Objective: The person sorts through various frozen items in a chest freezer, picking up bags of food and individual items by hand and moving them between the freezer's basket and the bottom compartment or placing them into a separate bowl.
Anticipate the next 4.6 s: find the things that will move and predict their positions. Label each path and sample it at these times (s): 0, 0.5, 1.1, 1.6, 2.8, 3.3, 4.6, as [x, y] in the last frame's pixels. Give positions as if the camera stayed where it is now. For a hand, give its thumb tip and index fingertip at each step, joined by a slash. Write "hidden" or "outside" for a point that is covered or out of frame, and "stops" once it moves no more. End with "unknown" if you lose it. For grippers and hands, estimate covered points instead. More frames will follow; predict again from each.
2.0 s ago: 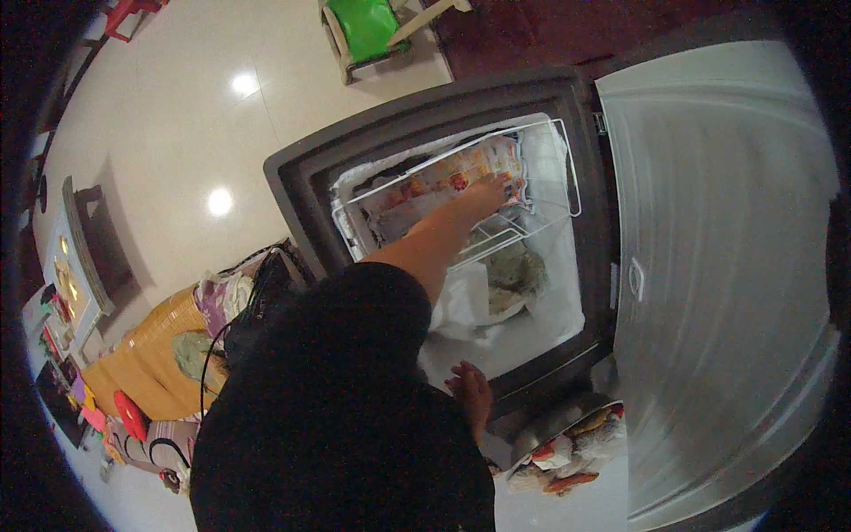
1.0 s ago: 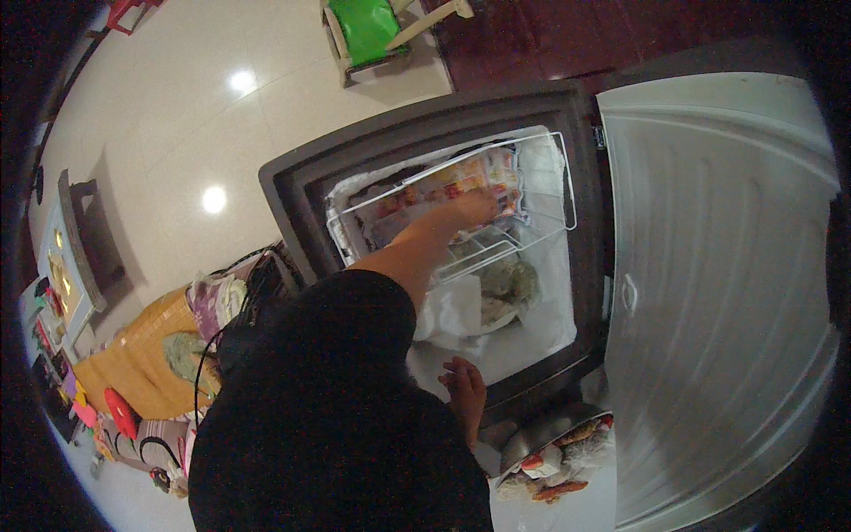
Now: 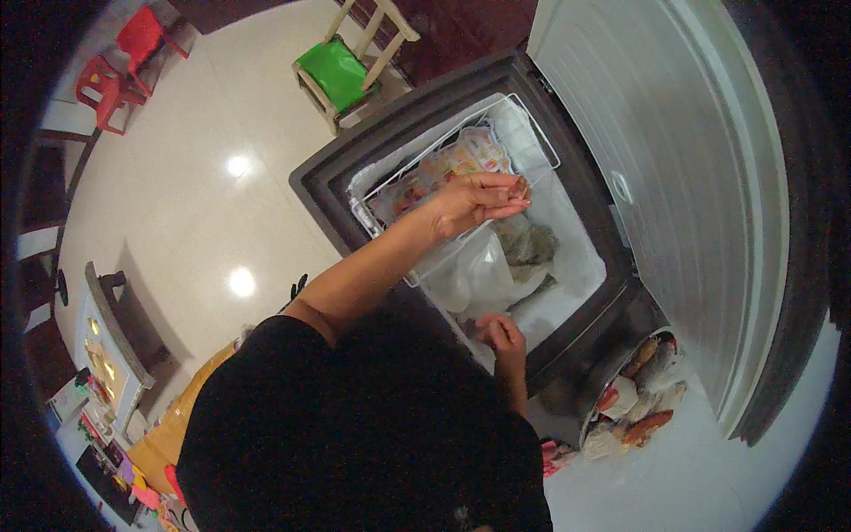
small dark meat scraps: [519, 189] [542, 222] [479, 187] hidden hidden hidden hidden
left hand: [507, 194]/[521, 185] [522, 229]/[544, 214] [481, 167]/[485, 171] [480, 196]/[477, 191] [501, 192]/[503, 183] [508, 194]/[499, 182] [477, 183]/[470, 182]
right hand: [495, 323]/[486, 318] [487, 331]/[479, 323] [494, 346]/[487, 338] [512, 342]/[506, 338] [510, 325]/[504, 323] [508, 322]/[501, 321] [503, 319]/[496, 317]

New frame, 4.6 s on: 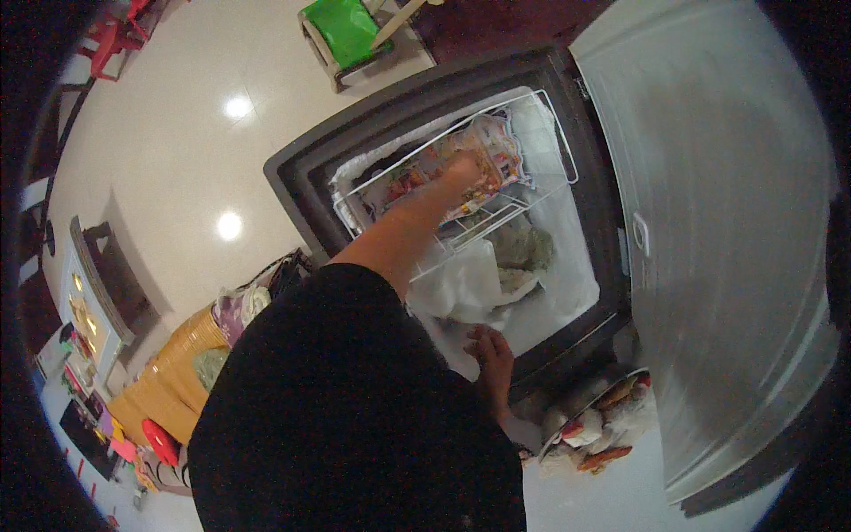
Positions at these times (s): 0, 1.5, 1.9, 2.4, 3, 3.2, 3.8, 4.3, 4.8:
small dark meat scraps: hidden hidden [540, 283] [606, 377] hidden hidden hidden hidden hidden
left hand: [481, 168]/[474, 165] [488, 175]/[485, 175] [556, 272]/[556, 274] [626, 374]/[621, 376] [634, 404]/[638, 398] [630, 380]/[627, 380] [386, 175]/[387, 155] [375, 171]/[375, 169] [377, 175]/[376, 174]
right hand: [489, 335]/[481, 329] [466, 335]/[459, 326] [461, 351]/[453, 339] [478, 406]/[473, 393] [480, 415]/[474, 403] [479, 412]/[474, 400] [450, 347]/[443, 337] [452, 262]/[454, 258] [443, 253]/[440, 261]

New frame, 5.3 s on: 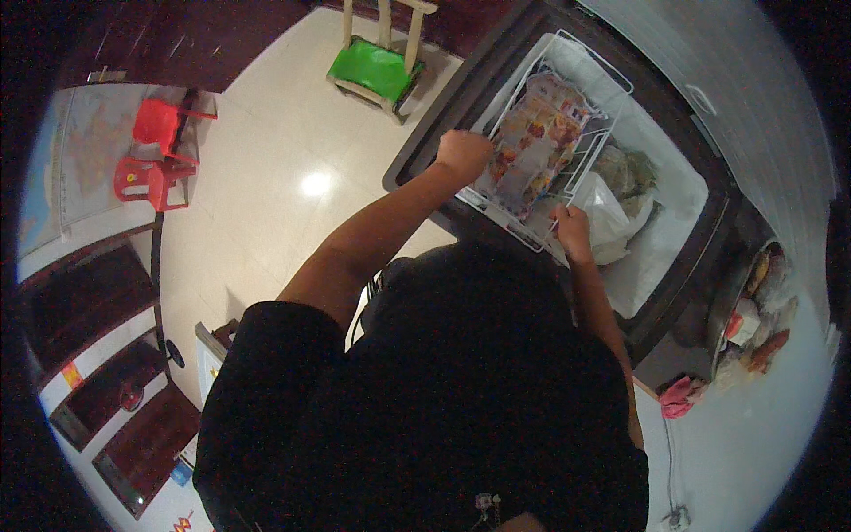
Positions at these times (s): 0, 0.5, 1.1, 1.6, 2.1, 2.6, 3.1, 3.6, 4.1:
white wire freezer basket: [544, 144] [535, 139] [535, 139] [534, 138] [536, 141] [542, 141] [547, 143] [550, 144] [563, 142]
left hand: [474, 157]/[473, 159] [472, 156]/[468, 157] [469, 153]/[473, 129] [477, 156]/[490, 107] [484, 153]/[491, 100] [480, 171]/[482, 143] [505, 169]/[489, 140] [501, 162]/[493, 135] [515, 153]/[512, 134]
right hand: [556, 206]/[553, 217] [547, 208]/[546, 213] [544, 209]/[547, 214] [543, 213]/[548, 217] [547, 220]/[551, 222] [550, 214]/[555, 221] [563, 188]/[572, 193] [576, 186]/[581, 192] [588, 201]/[593, 208]

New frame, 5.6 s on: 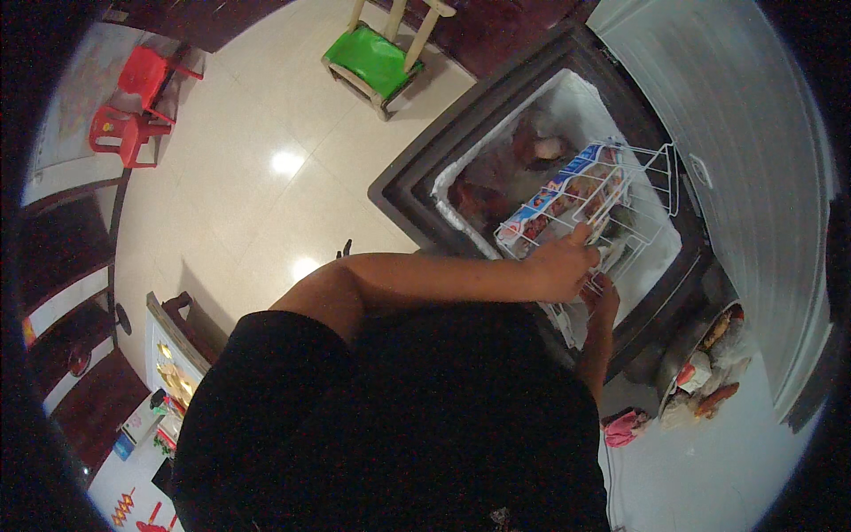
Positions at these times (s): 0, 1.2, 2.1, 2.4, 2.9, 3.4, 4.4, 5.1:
white wire freezer basket: [585, 219] [540, 170] [530, 168] [536, 170] [545, 176] stops
orange-red frozen food packet: [715, 398] [715, 398] [715, 398] [715, 398] [715, 398] [723, 393] [636, 323] [514, 196]
left hand: [575, 281]/[591, 262] [483, 166]/[477, 103] [475, 165]/[480, 100] [481, 166]/[484, 102] [459, 132]/[457, 89] [585, 266]/[594, 257] [643, 310]/[641, 307] [509, 201]/[516, 192]
right hand: [609, 277]/[599, 276] [542, 224]/[547, 229] [536, 227]/[531, 234] [526, 240]/[525, 244] [612, 289]/[607, 284] [711, 396]/[722, 403] [621, 359]/[654, 339] [530, 330]/[550, 314]

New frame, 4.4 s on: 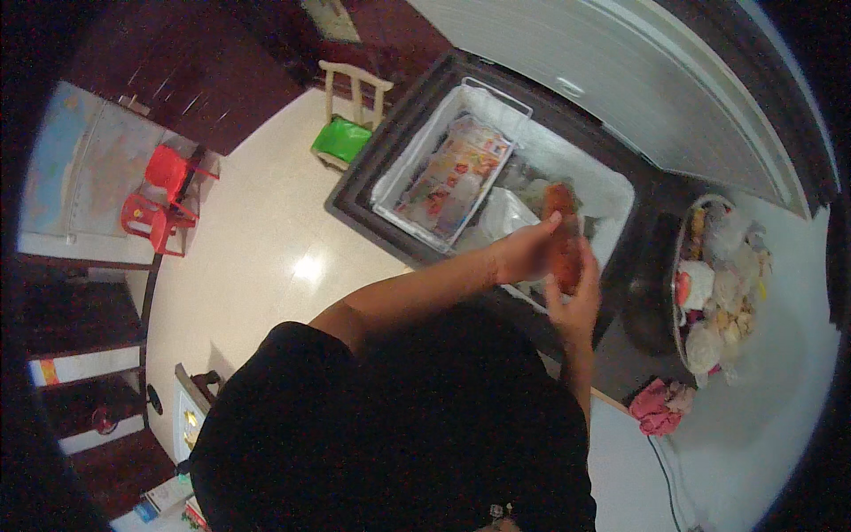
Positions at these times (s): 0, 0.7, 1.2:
orange-red frozen food packet: [564, 239] [456, 208] [438, 227]
left hand: [558, 218]/[574, 231] [452, 212]/[458, 204] [448, 219]/[449, 215]
right hand: [558, 276]/[589, 243] [470, 294]/[486, 274] [495, 299]/[508, 285]

